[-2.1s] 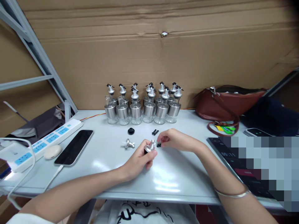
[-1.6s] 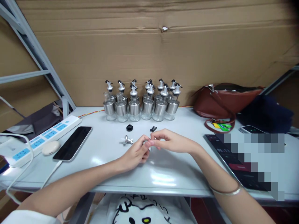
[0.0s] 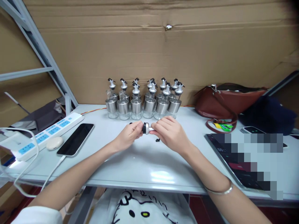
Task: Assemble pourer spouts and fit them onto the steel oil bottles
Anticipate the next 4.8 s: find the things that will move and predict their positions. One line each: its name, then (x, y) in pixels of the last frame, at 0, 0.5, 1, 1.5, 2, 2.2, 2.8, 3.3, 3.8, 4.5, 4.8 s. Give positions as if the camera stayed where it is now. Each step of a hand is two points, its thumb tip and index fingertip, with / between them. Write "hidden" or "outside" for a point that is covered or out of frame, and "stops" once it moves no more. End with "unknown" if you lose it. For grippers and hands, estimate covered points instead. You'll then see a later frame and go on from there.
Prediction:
steel pourer spout body: (148, 129) (149, 127) (152, 131) (149, 128) (148, 125) (148, 126) (131, 147) (129, 146) stops
black ribbed stopper: (144, 128) (144, 127) (148, 131) (143, 128) (125, 118) (124, 123) stops
steel and glass oil bottle: (136, 108) (136, 108) (136, 108) (136, 108) (136, 108) (136, 108) (136, 108) (136, 108) (136, 108) (149, 116) (148, 136)
steel pourer spout body: (136, 91) (136, 91) (136, 91) (136, 91) (136, 91) (136, 91) (136, 91) (136, 91) (136, 91) (158, 93) (152, 119)
black spout lever: (135, 85) (135, 85) (135, 85) (135, 85) (135, 85) (135, 85) (135, 85) (135, 85) (135, 85) (160, 85) (155, 111)
left hand: (145, 122)/(139, 132) (143, 128)/(144, 128) (144, 132)/(147, 130) (142, 125)/(142, 128) (125, 119)/(123, 120) (124, 123)/(124, 122) (130, 125)/(126, 127) (135, 129)/(128, 134) (131, 117)/(127, 123) (136, 123)/(127, 111) (158, 147)/(148, 123)
right hand: (149, 131)/(151, 131) (150, 126)/(156, 136) (152, 127)/(159, 140) (149, 128)/(154, 138) (152, 125)/(148, 127) (151, 127)/(149, 127) (134, 145)/(134, 147) (136, 150)/(135, 149) (138, 94)/(140, 87) (153, 96)/(155, 86) (153, 124)/(147, 108)

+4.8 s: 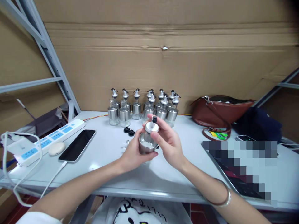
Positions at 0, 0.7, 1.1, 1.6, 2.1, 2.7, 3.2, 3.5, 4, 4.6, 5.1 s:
steel and glass oil bottle: (148, 142) (154, 160) (156, 162) (157, 161) (158, 162) (145, 117) (140, 116) stops
steel pourer spout body: (152, 127) (159, 147) (160, 143) (163, 127) (166, 119) (173, 115) (166, 118) (163, 120) (151, 140) (150, 139) (149, 149)
black ribbed stopper: hidden hidden hidden (164, 134) (164, 122) (170, 119) (164, 122) (161, 124) (155, 133) (148, 145) (147, 154)
black spout lever: (154, 119) (161, 139) (159, 134) (163, 117) hidden hidden hidden hidden (148, 131) (150, 131) (152, 140)
left hand: (157, 153)/(148, 130) (161, 175)/(155, 146) (163, 179)/(156, 148) (165, 181)/(157, 148) (163, 156)/(165, 145) (142, 105)/(142, 102) (138, 105)/(139, 103) (139, 108)/(138, 99) (153, 145)/(150, 138) (147, 150)/(154, 142) (155, 155)/(149, 150)
right hand: (153, 132)/(148, 117) (161, 154)/(153, 142) (163, 149)/(154, 140) (170, 122)/(156, 127) (167, 114)/(161, 119) (171, 114)/(168, 116) (165, 117)/(162, 117) (161, 120)/(158, 120) (147, 141)/(151, 140) (153, 138)/(152, 134) (154, 144)/(147, 134)

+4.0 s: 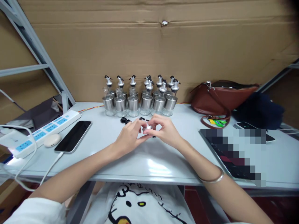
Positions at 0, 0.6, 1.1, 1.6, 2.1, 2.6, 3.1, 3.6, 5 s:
steel pourer spout body: (147, 129) (146, 127) (144, 137) (144, 136) (146, 140) (136, 130) (136, 126) (140, 130) (140, 128)
black ribbed stopper: (152, 121) (144, 134) (143, 142) (142, 142) (143, 145) (136, 136) (136, 131) hidden hidden
black spout lever: (143, 119) (145, 120) (147, 128) (146, 126) (156, 119) (155, 125) stops
small black spout cap: hidden hidden (144, 126) (144, 125) (148, 129) (135, 118) (134, 115) (142, 121) (142, 120)
left hand: (150, 134)/(146, 127) (143, 139)/(150, 130) (151, 143)/(145, 139) (153, 143)/(139, 137) (151, 146)/(142, 138) (145, 134)/(132, 130) (142, 130)/(132, 126) (143, 133)/(140, 132) (142, 131)/(140, 130)
right hand: (143, 130)/(147, 129) (149, 126)/(148, 123) (149, 132)/(142, 123) (148, 133)/(143, 124) (162, 120)/(157, 124) (157, 125)/(158, 128) (157, 122)/(150, 123) (158, 124)/(154, 126) (156, 124)/(153, 125)

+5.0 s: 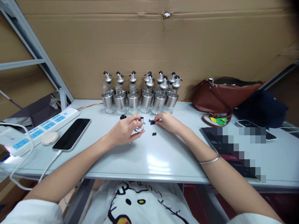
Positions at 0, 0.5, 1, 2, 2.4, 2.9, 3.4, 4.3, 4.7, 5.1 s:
steel pourer spout body: (140, 126) (143, 127) (145, 125) (144, 116) (145, 118) (146, 118) (146, 118) (145, 120) (146, 123) (145, 121)
small black spout cap: (142, 118) (149, 120) (150, 122) (151, 120) (158, 132) (155, 133) (154, 133) (158, 131) stops
left hand: (142, 129)/(140, 129) (144, 132)/(144, 131) (143, 130)/(146, 131) (138, 125)/(148, 121) (139, 124)/(146, 122) (140, 125)/(147, 122) (140, 125)/(147, 122) (144, 129)/(144, 122) (142, 130)/(145, 119) (141, 124)/(139, 123)
right hand: (156, 122)/(153, 123) (152, 115)/(150, 119) (148, 117)/(156, 127) (154, 122)/(151, 125) (161, 133)/(158, 135) (158, 136)/(153, 134) (155, 134)/(152, 135) (153, 116)/(150, 114) (148, 123)/(144, 119) (146, 122)/(144, 123)

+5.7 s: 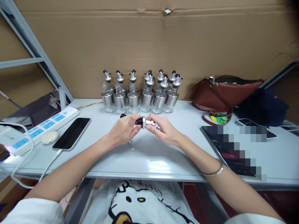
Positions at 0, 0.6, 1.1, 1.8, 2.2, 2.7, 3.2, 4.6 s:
steel pourer spout body: (145, 123) (142, 127) (143, 123) (150, 124) (150, 133) (152, 117) (149, 110) (139, 131)
black ribbed stopper: (140, 122) (138, 126) (139, 122) (145, 123) (144, 132) (128, 114) (117, 117) hidden
left hand: (141, 126)/(142, 121) (139, 130)/(133, 127) (141, 114)/(136, 129) (143, 126)/(143, 124) (141, 135)/(144, 128) (125, 114)/(130, 116) (119, 116)/(114, 121) (133, 143)/(135, 122)
right hand: (144, 126)/(148, 128) (142, 125)/(142, 132) (147, 125)/(144, 125) (148, 120)/(151, 130) (149, 128)/(154, 140) (154, 120)/(150, 126) (152, 114)/(148, 117) (142, 138)/(142, 137)

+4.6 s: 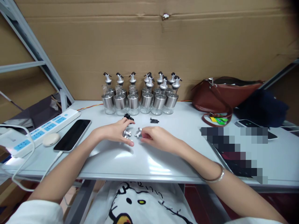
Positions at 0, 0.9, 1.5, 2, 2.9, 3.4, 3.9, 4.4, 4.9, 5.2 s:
steel pourer spout body: (139, 133) (132, 133) stops
steel and glass oil bottle: (146, 101) (146, 101) (146, 101) (146, 101) (151, 136) (151, 142) (153, 142) (154, 139) (149, 103) (147, 104)
steel pourer with black lever and stopper: (149, 83) (149, 83) (149, 83) (149, 82) (156, 109) (158, 117) (160, 106) (177, 98) (184, 95) (180, 95)
left hand: (133, 144)/(135, 124) (130, 150)/(136, 131) (130, 152)/(138, 131) (133, 115)/(133, 109) (159, 150)/(153, 116) (157, 153)/(154, 125) (157, 157)/(154, 124) (161, 125)/(160, 123) (151, 88)/(152, 87) (150, 91)/(151, 90)
right hand: (142, 139)/(142, 139) (141, 144)/(132, 132) (144, 121)/(140, 109) (145, 86)/(151, 79) (159, 117)/(157, 110) (158, 126)/(157, 114) (171, 104)/(156, 111) (182, 93)/(175, 101) (187, 90)/(182, 98) (180, 93)/(177, 99)

